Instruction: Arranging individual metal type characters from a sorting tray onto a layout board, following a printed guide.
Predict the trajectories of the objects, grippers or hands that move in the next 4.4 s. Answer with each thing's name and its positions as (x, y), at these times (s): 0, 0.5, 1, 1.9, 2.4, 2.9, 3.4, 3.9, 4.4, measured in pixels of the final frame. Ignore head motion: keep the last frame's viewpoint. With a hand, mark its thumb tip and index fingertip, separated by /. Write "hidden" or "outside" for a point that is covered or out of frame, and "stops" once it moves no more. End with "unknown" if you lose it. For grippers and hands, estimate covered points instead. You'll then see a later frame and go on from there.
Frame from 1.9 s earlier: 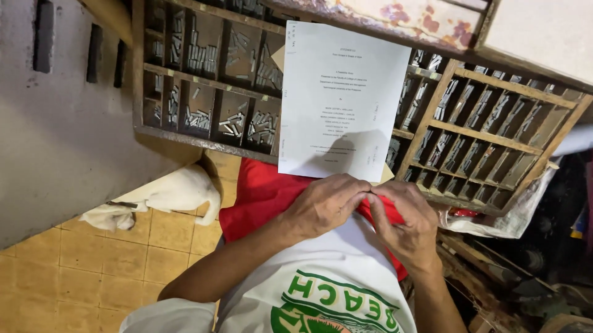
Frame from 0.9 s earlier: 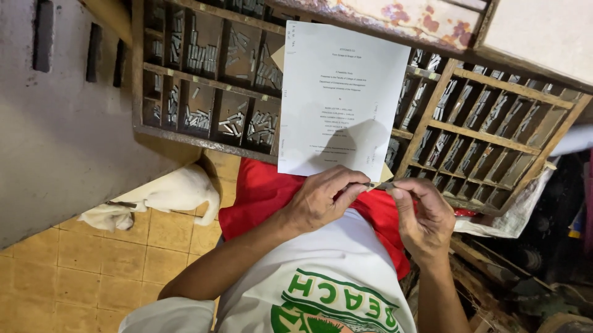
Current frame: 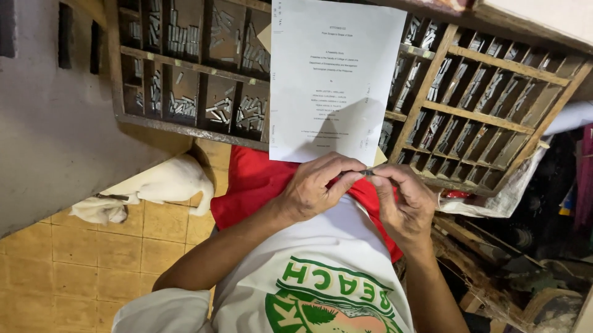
right hand: (375, 176)/(375, 173) (373, 180)/(375, 172) (370, 178)/(372, 172) (367, 176)/(368, 173) (362, 179)/(364, 169) (367, 180)/(366, 167) (366, 173)/(365, 169) stops

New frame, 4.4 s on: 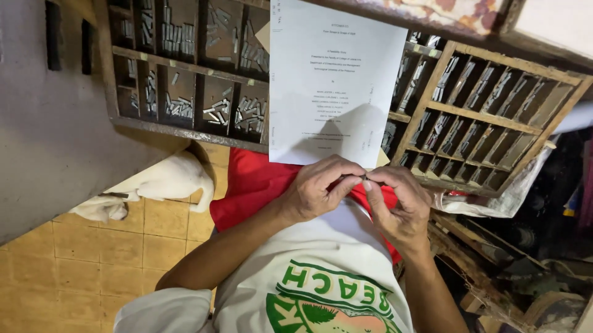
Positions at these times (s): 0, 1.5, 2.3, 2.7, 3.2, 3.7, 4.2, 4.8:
right hand: (366, 182)/(370, 176) (370, 186)/(372, 182) (367, 189)/(368, 186) (366, 187)/(368, 181) (367, 184)/(367, 180) (373, 190)/(373, 180) stops

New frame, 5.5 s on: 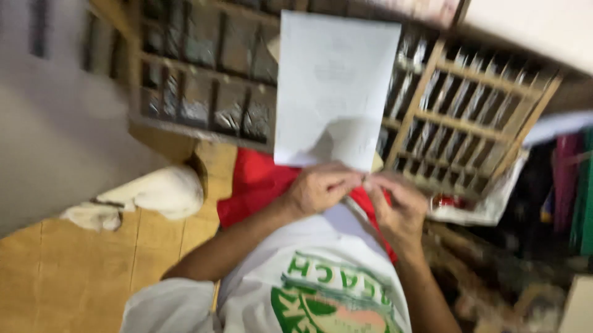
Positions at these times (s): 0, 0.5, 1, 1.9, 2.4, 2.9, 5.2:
row of metal type pieces: (363, 177) (357, 178) (331, 173) (296, 157) (322, 171) hidden (240, 118)
thin metal spacer piece: hidden outside outside outside (332, 169) hidden hidden
left hand: (358, 190)/(363, 183) (344, 179)/(354, 172) (327, 177)/(332, 169) (300, 165)/(302, 149) (322, 181)/(316, 174) (327, 192)/(332, 184) (247, 105)/(247, 94)
right hand: (368, 192)/(368, 187) (365, 174)/(359, 173) outside outside (325, 181)/(330, 175) (338, 184)/(336, 180) unknown

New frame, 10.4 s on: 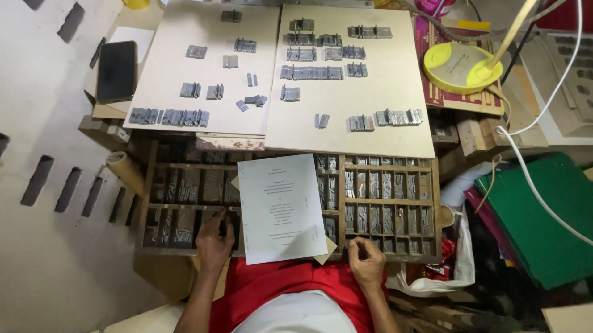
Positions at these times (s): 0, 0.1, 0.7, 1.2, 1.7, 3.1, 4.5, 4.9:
right hand: (353, 244)/(350, 243) (353, 244)/(350, 243) (353, 243)/(351, 241) (353, 242)/(352, 242) (353, 242)/(352, 242) (371, 225)/(370, 226) stops

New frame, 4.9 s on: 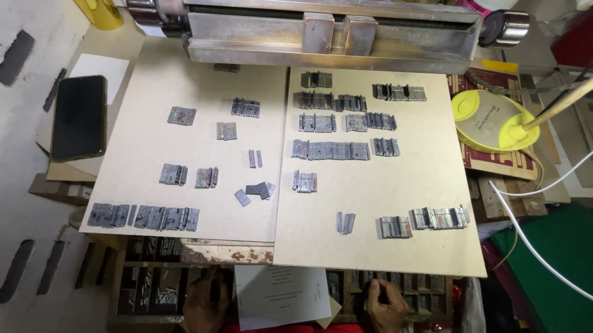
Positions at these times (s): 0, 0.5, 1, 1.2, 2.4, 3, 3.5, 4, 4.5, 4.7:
right hand: (377, 282)/(375, 282) (378, 281)/(376, 282) (377, 280)/(376, 281) (376, 281)/(376, 278) (379, 279)/(379, 279) (377, 282)/(376, 279) (375, 278)/(373, 278) (376, 279)/(374, 283) (424, 280)/(421, 269) (492, 264)/(503, 239)

